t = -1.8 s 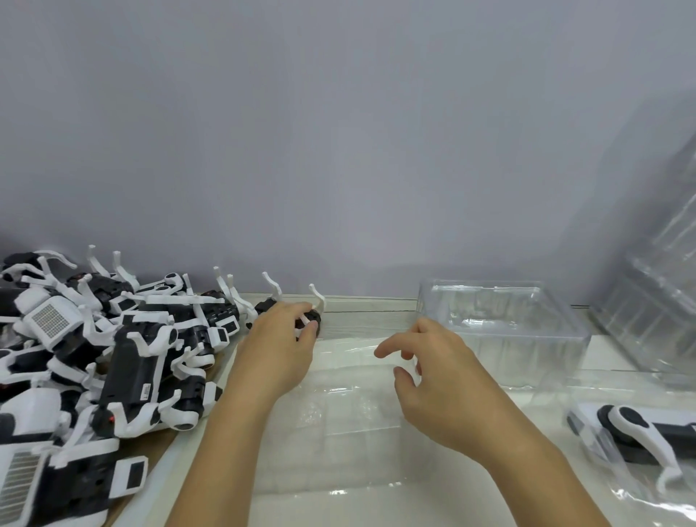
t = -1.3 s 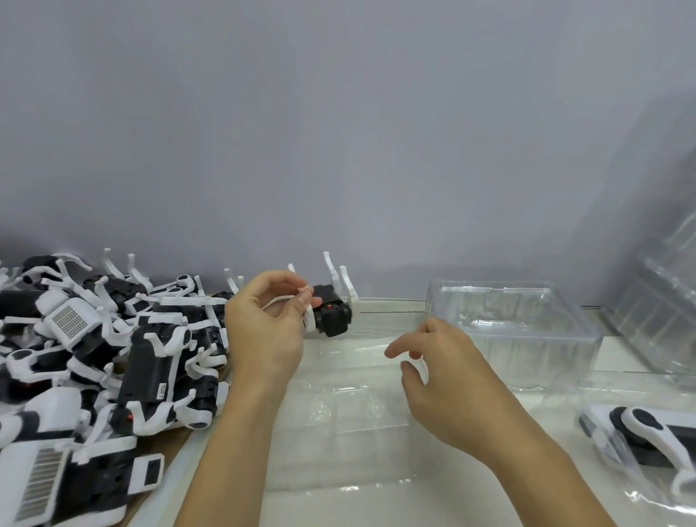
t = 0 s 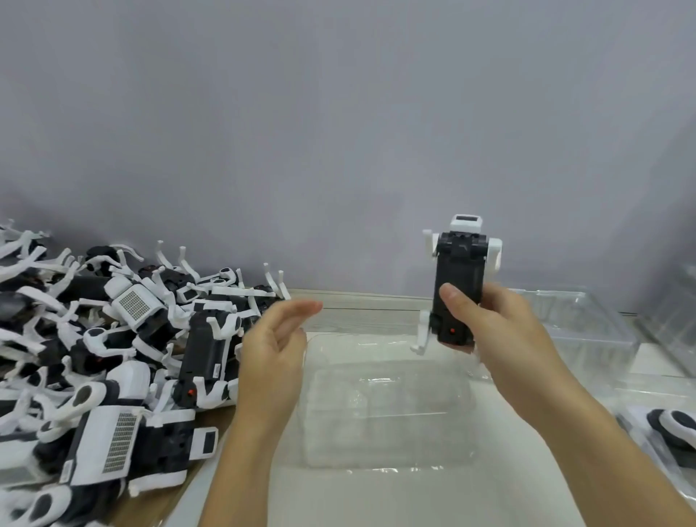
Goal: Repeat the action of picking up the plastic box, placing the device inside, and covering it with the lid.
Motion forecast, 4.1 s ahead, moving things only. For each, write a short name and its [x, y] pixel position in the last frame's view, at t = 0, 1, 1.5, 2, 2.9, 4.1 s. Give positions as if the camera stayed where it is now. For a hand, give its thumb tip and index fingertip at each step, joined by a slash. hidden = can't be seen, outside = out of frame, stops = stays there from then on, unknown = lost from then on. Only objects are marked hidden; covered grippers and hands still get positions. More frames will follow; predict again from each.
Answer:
black and white robot dog toy: [459, 285] [369, 357] [369, 359] [369, 366] [375, 373] [391, 374]
clear plastic tray: [387, 404] [387, 404] [379, 411] [377, 409] [378, 418] [400, 407]
left hand: [301, 334]/[321, 304] [315, 343]/[331, 329] [331, 335]/[335, 334] [327, 346]/[328, 330] [363, 348]/[367, 337] [345, 344]/[354, 335]
right hand: [442, 285]/[435, 290] [377, 364]/[368, 341] [371, 363]/[364, 339] [373, 362]/[359, 331] [381, 368]/[360, 351] [390, 361]/[391, 344]

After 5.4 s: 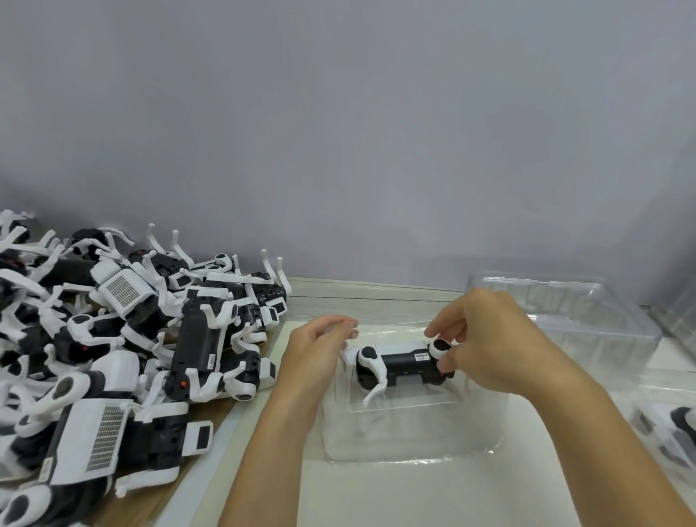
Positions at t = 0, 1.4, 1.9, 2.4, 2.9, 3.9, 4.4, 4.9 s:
black and white robot dog toy: [402, 366] [393, 364] [405, 374] [404, 372] [399, 373] [397, 374] [401, 365] [399, 303]
clear plastic tray: [411, 398] [406, 401] [408, 401] [403, 399] [399, 403] [401, 402] [400, 385] [412, 315]
left hand: [350, 323]/[362, 322] [346, 326]/[361, 322] [329, 330]/[348, 329] [343, 347]/[333, 318] [398, 345]/[385, 301] [441, 436]/[408, 352] [439, 422]/[407, 331] [437, 377]/[402, 294]
right hand: [438, 365]/[424, 338] [369, 362]/[367, 342] [439, 347]/[434, 311] [454, 373]/[454, 328] [437, 360]/[432, 325] [431, 359]/[409, 348] [452, 332]/[436, 312] [495, 325]/[475, 292]

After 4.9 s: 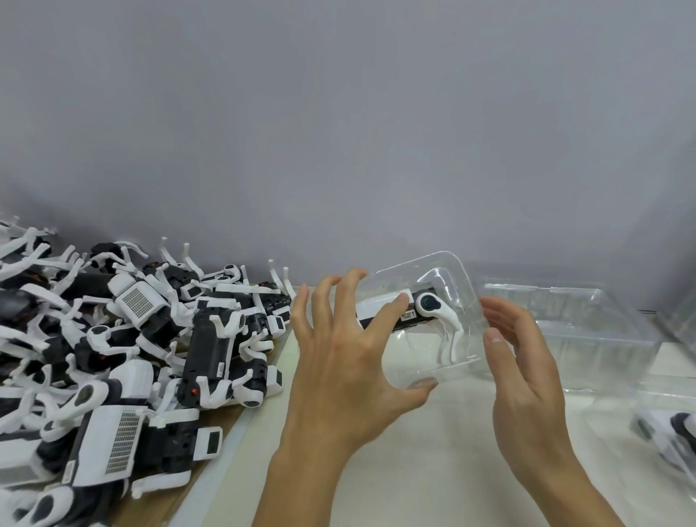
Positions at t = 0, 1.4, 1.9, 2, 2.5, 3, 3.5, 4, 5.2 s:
black and white robot dog toy: [398, 312] hidden [346, 300] [346, 300] [357, 300] [374, 309] [349, 304] [383, 349] [389, 376]
clear plastic tray: [411, 324] hidden [330, 312] [330, 312] [334, 303] [351, 309] [334, 304] [393, 366] [407, 406]
right hand: [490, 333]/[472, 301] [422, 355]/[411, 306] [404, 364]/[412, 311] [402, 368]/[410, 311] [387, 373]/[415, 306] [396, 374]/[407, 343] [420, 359]/[420, 316] [513, 336]/[489, 318] [350, 385]/[345, 404]

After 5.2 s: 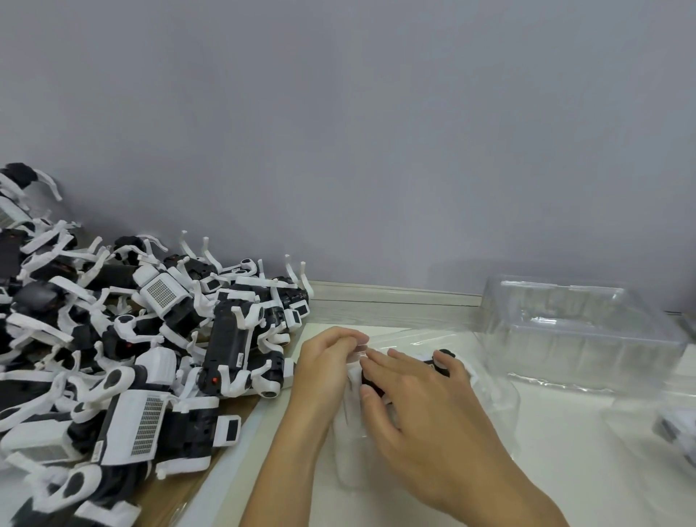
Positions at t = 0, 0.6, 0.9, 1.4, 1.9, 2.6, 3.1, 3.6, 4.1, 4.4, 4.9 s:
black and white robot dog toy: [405, 369] [430, 384] [441, 395] [441, 395] [536, 444] outside outside stops
clear plastic tray: [422, 400] [432, 411] [446, 430] [446, 430] [588, 463] outside outside stops
stack of clear plastic trays: [579, 331] [579, 331] [579, 331] [579, 331] [579, 331] [579, 331] [579, 331] [503, 306] [472, 293] [472, 292] [468, 320]
left hand: [352, 344]/[371, 341] [478, 436]/[443, 352] [413, 323]/[395, 321] [397, 325]/[403, 377] [441, 351]/[436, 406] [589, 442]/[632, 420] [456, 382]/[477, 368] [443, 333]/[449, 343] [424, 322]/[447, 324] [418, 328]/[444, 329] [391, 346]/[416, 346]
right hand: [367, 376]/[361, 395] [477, 307]/[453, 285] [463, 322]/[438, 301] [464, 317]/[438, 298] [466, 315]/[440, 295] [530, 302]/[500, 279] [516, 339]/[518, 305] [480, 317]/[478, 296] [474, 309]/[481, 287] [473, 310]/[480, 288] [536, 268]/[550, 254]

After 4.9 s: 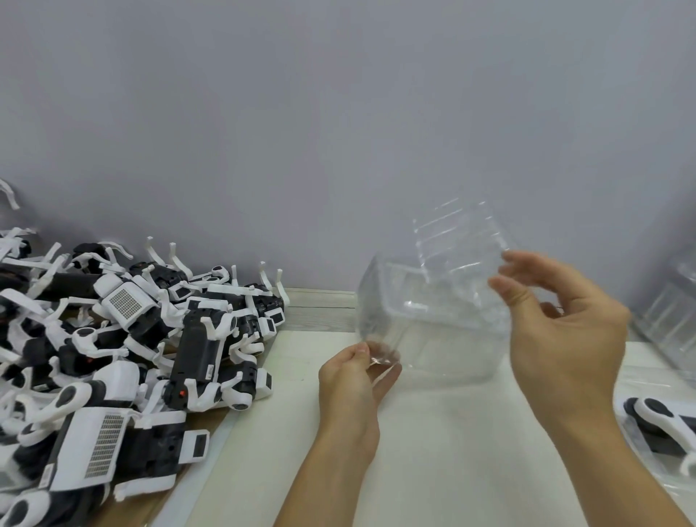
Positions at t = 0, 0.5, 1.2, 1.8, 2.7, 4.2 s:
stack of clear plastic trays: [433, 324] [412, 328] [547, 338] stops
clear plastic tray: [462, 252] [574, 215] [457, 257] [369, 312] [381, 325] [372, 330]
left hand: [362, 352]/[386, 350] [330, 337]/[338, 331] [318, 311]/[330, 302] [337, 272]/[350, 289] [336, 291]/[369, 293] [293, 315]/[297, 320]
right hand: [494, 273]/[504, 259] [687, 211]/[670, 195] [531, 244]/[505, 243] [378, 317]/[392, 305] [408, 311]/[413, 305] [431, 337]/[437, 315]

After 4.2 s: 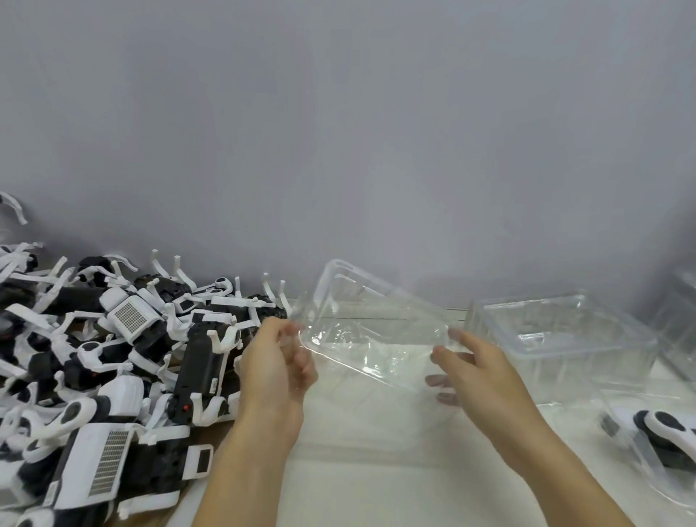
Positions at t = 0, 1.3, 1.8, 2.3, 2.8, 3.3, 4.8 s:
clear plastic tray: [375, 342] hidden hidden [388, 421] [408, 414] [404, 429] [399, 428]
black and white robot dog toy: [200, 369] [200, 369] [192, 371] [257, 275] [414, 317] [380, 367] [382, 377]
right hand: [435, 348]/[440, 326] [261, 365]/[270, 360] [169, 354]/[219, 355] [249, 258]/[264, 274] [398, 310]/[408, 292] [390, 381]/[368, 369] [385, 381]/[374, 355]

